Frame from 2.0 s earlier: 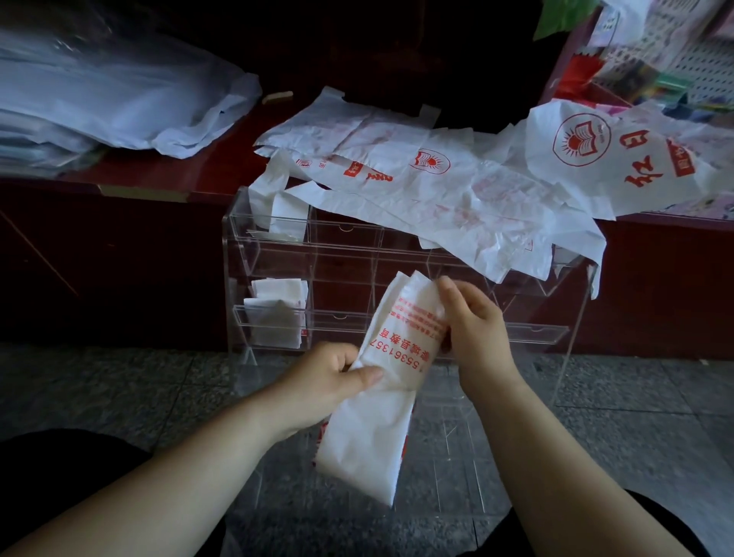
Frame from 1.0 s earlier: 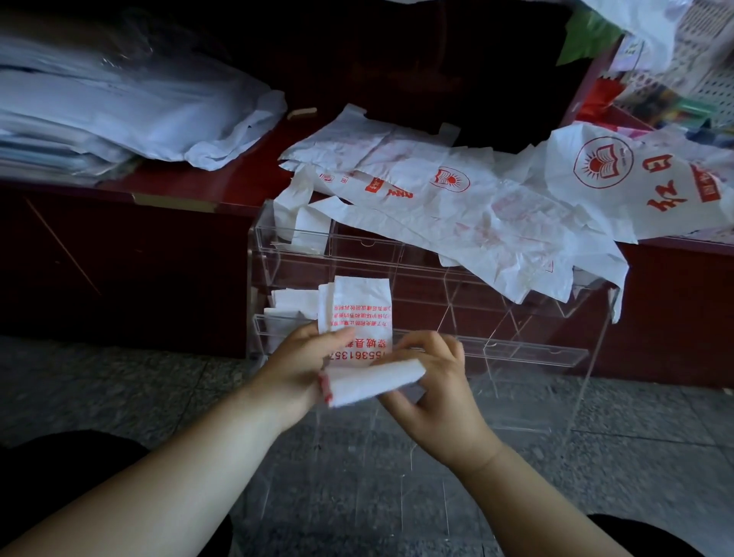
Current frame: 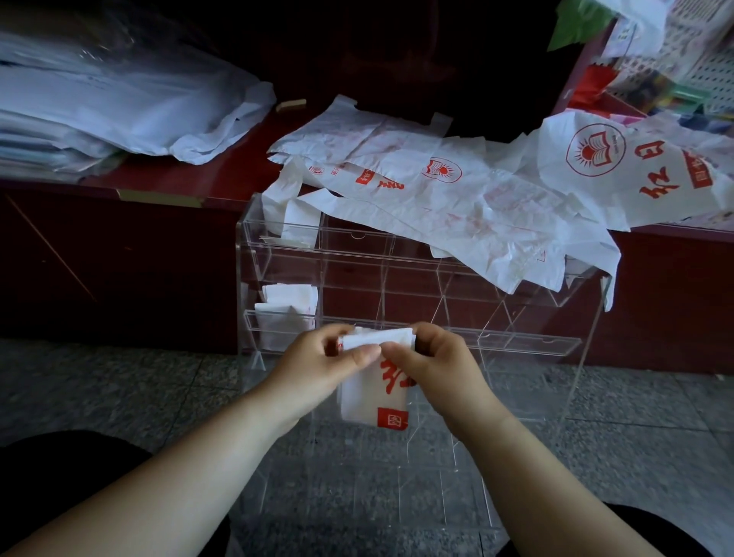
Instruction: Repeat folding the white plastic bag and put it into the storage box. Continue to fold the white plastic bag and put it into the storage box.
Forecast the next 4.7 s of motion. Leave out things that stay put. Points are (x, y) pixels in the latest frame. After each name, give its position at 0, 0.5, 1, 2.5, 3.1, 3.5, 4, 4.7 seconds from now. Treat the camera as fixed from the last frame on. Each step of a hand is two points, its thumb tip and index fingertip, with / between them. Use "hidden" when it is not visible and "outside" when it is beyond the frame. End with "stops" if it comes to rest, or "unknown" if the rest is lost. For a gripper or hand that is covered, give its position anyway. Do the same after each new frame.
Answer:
white plastic bag with red print: (376, 379) (379, 342) (355, 286) (353, 331) stops
white plastic bag with red print: (476, 230) (476, 230) (476, 230) (476, 230) (476, 230) (476, 230) (469, 213) (454, 245)
left hand: (378, 340)/(381, 337) (355, 324)/(361, 297) (318, 318)/(328, 287) (348, 314)/(358, 307) (330, 292)/(340, 281) (334, 274)/(316, 226) (325, 248)/(302, 250) (310, 211)/(320, 223)
right hand: (377, 347)/(383, 353) (396, 330)/(389, 336) (374, 278)/(369, 274) (408, 303)/(401, 301) (408, 305)/(400, 300) (413, 244)/(416, 224) (444, 218)/(439, 219) (454, 299)/(439, 295)

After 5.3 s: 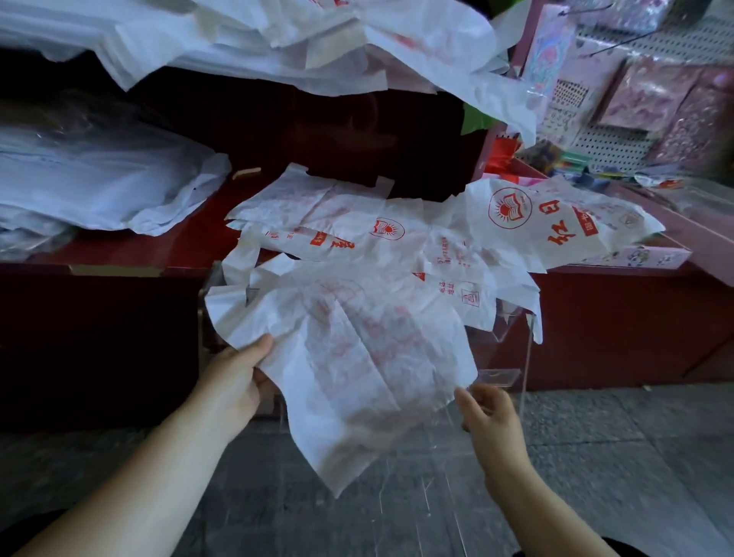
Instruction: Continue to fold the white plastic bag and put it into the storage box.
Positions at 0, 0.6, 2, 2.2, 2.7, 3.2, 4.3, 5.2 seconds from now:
white plastic bag with red print: (356, 362) (365, 350) (347, 380) (346, 355) (367, 365) (367, 355) (359, 326) (364, 426)
left hand: (274, 331)/(281, 319) (256, 331)/(240, 319) (270, 330)/(278, 340) (267, 314)/(271, 327) (273, 371)/(277, 370) (295, 363)/(288, 361) (245, 332)/(261, 326) (365, 387)/(363, 376)
right hand: (454, 383)/(462, 380) (448, 370)/(446, 367) (433, 335)/(428, 344) (427, 350)/(418, 354) (445, 341)/(437, 351) (457, 343)/(445, 344) (464, 358)/(441, 328) (438, 345)/(437, 331)

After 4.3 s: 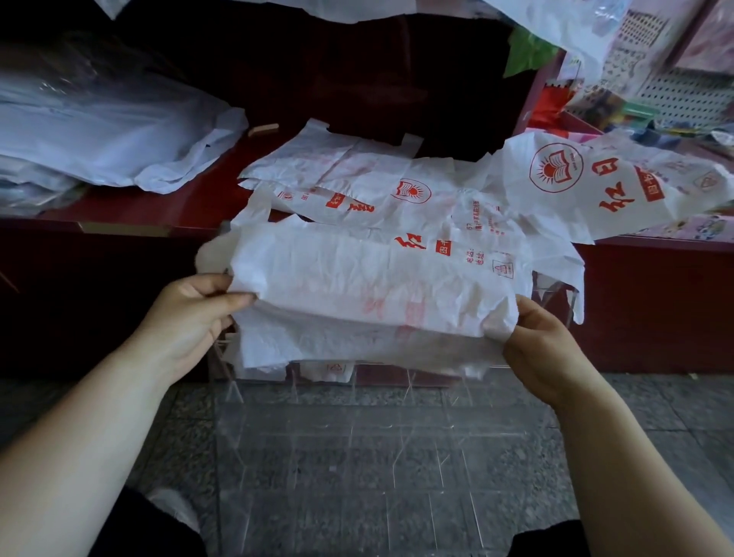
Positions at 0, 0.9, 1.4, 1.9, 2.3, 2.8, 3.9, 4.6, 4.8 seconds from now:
white plastic bag with red print: (373, 296) (376, 403) (381, 393) (389, 394) (375, 395) (373, 415) (389, 398) (397, 353) (383, 350)
left hand: (251, 297)/(263, 292) (378, 363)/(377, 350) (369, 367)/(370, 370) (371, 346)/(377, 342) (354, 329)/(359, 319) (347, 321)/(362, 324) (371, 399)/(348, 422) (294, 313)/(314, 325) (277, 303)/(289, 307)
right hand: (492, 338)/(467, 302) (462, 321)/(461, 305) (472, 312)/(478, 327) (426, 316)/(424, 318) (411, 327)/(426, 350) (406, 324)/(401, 337) (457, 302)/(453, 318) (494, 310)/(481, 320) (477, 341)/(468, 341)

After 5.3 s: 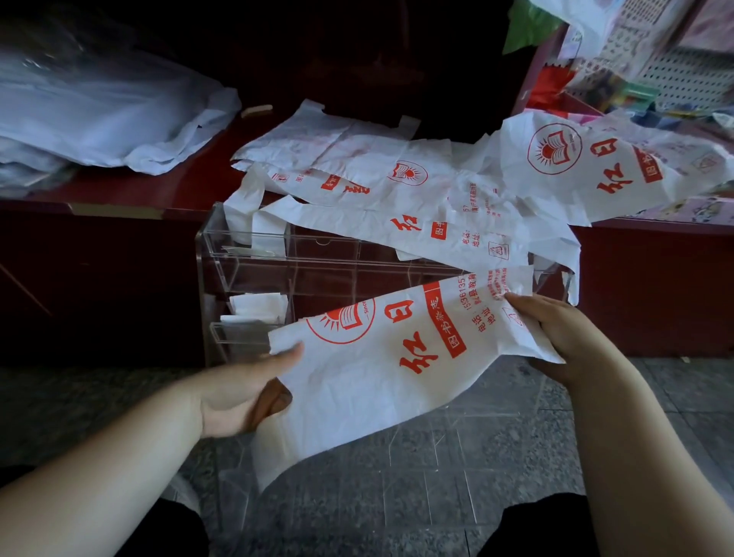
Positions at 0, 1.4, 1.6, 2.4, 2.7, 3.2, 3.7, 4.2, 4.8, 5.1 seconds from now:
white plastic bag with red print: (390, 358) (375, 324) (378, 321) (342, 367) (296, 402) (319, 373) (401, 321) (361, 279) (344, 284) (345, 293)
right hand: (496, 297)/(485, 301) (514, 312)/(517, 315) (512, 286)/(516, 310) (396, 282)/(400, 278) (305, 248)/(303, 238) (362, 228)/(363, 250) (489, 220)/(484, 230) (356, 322)/(352, 321) (351, 360)/(331, 366) (339, 400)/(338, 410)

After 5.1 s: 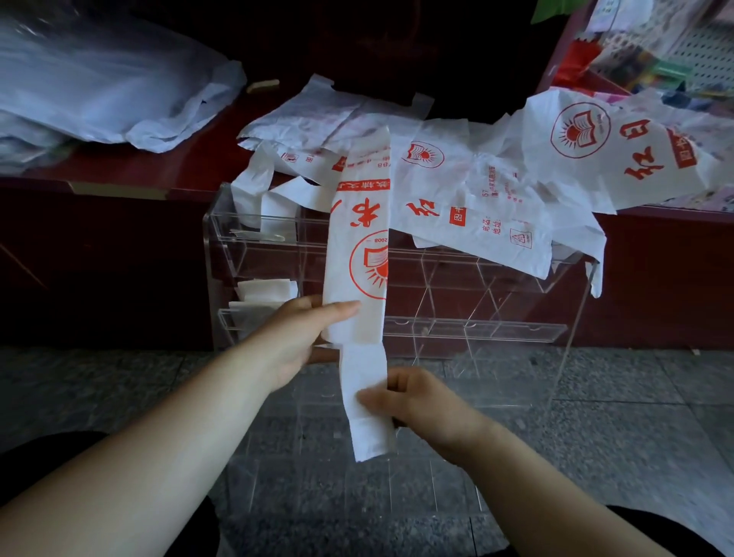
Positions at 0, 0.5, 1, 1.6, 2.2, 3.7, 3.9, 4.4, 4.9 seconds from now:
white plastic bag with red print: (360, 281) (361, 273) (364, 265) (353, 253) (375, 281) (375, 292) (384, 274) (380, 281) (383, 334)
left hand: (363, 306)/(366, 302) (379, 309)/(375, 296) (376, 306)/(386, 304) (373, 344)/(382, 321) (375, 338)/(382, 343) (351, 303)/(367, 298) (351, 302)/(369, 289) (396, 304)/(390, 295) (390, 332)/(395, 325)
right hand: (353, 392)/(352, 403) (355, 385)/(378, 396) (381, 344)/(377, 370) (396, 325)/(358, 328) (379, 331)/(368, 325) (365, 349)/(364, 337) (387, 335)/(378, 346) (366, 333)/(396, 359) (388, 309)/(387, 301)

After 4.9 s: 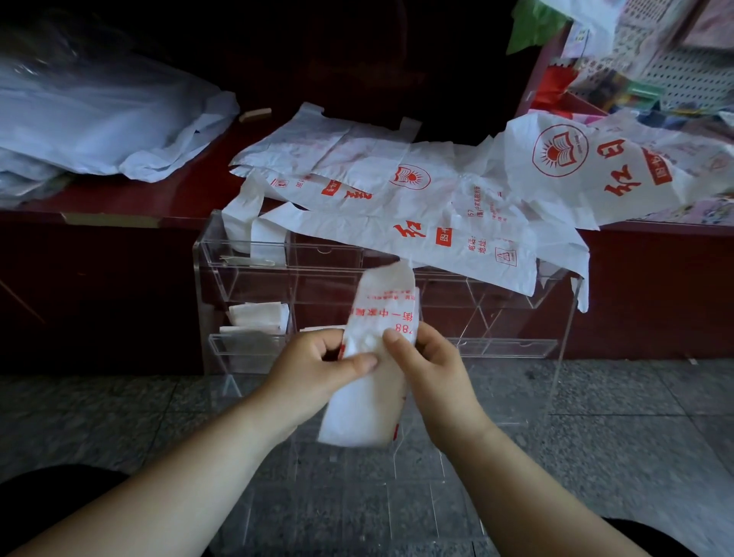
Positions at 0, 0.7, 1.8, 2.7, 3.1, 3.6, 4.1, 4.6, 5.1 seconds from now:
white plastic bag with red print: (372, 356) (348, 345) (354, 352) (344, 371) (366, 354) (396, 333) (378, 299) (322, 317) (318, 324)
left hand: (379, 354)/(383, 348) (342, 321)/(351, 316) (352, 319)/(350, 312) (324, 294)/(340, 318) (329, 304)/(325, 345) (287, 299)/(302, 328) (337, 343)/(336, 302) (303, 361)/(317, 343) (284, 355)/(295, 343)
right hand: (376, 331)/(374, 323) (365, 369)/(362, 320) (357, 366)/(369, 345) (368, 343)/(373, 334) (393, 319)/(393, 320) (422, 310)/(411, 333) (402, 286)/(396, 294) (332, 296)/(318, 294) (333, 309)/(315, 302)

